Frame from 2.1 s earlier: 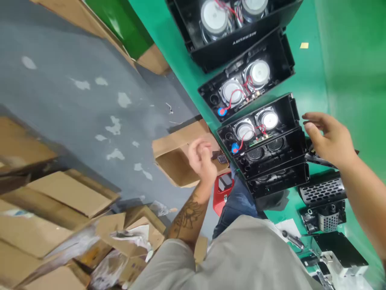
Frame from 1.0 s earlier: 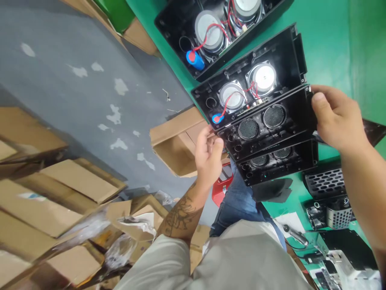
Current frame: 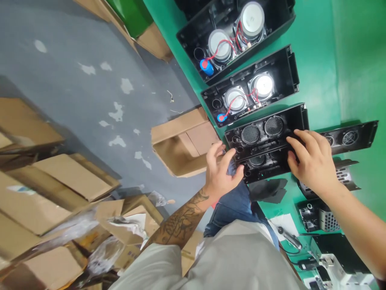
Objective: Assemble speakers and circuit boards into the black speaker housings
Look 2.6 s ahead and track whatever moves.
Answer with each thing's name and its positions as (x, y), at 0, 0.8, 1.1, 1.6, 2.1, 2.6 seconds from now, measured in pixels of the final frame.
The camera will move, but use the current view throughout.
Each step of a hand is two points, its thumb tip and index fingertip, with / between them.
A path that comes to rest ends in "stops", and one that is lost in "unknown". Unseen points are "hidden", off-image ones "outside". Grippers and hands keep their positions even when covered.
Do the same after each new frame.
left hand: (240, 165)/(235, 151) (238, 161)/(242, 154) (247, 160)/(251, 155) (237, 163)/(241, 157) stops
right hand: (291, 149)/(288, 139) (301, 149)/(307, 143) (305, 159)/(312, 152) (309, 160)/(314, 155) (285, 144)/(281, 139) (287, 142)/(281, 138)

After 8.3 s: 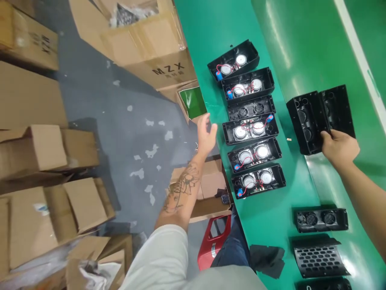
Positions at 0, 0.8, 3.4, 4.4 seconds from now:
black speaker housing with two drivers and blue battery: (254, 155) (254, 155) (256, 215) (255, 230)
black speaker housing with two drivers and blue battery: (258, 180) (258, 180) (264, 238) (262, 240)
empty black speaker housing: (308, 123) (266, 83) hidden hidden
empty black speaker housing: (338, 111) (285, 38) hidden hidden
left hand: (217, 123)/(211, 115) (230, 136)/(240, 130) (231, 236)/(224, 211) (230, 226)/(226, 210)
right hand: (321, 136)/(328, 141) (295, 86)/(300, 85) unknown

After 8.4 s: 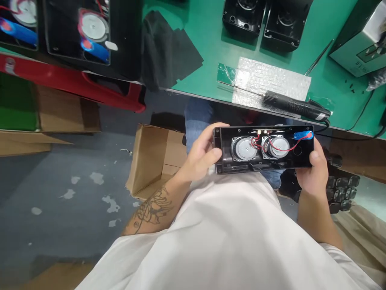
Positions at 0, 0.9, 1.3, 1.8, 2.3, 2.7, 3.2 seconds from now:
black speaker housing with two drivers and blue battery: (264, 148) (306, 125) (347, 118) (324, 114) (344, 104) (323, 137) (277, 135)
black electric screwdriver: (291, 106) (291, 106) (291, 106) (291, 106) (291, 106) (280, 107) outside
left hand: (218, 153)/(227, 129) (244, 129)/(247, 107) (274, 120)/(273, 101) (274, 107)/(270, 103) (263, 105)/(276, 82) (269, 106)/(268, 100) (348, 39)/(364, 15)
right hand: (309, 146)/(297, 132) (341, 143)/(318, 128) (371, 145)/(346, 128) (344, 123)/(328, 115) (379, 116)/(357, 115) (363, 148)/(339, 145) (318, 136)/(311, 128)

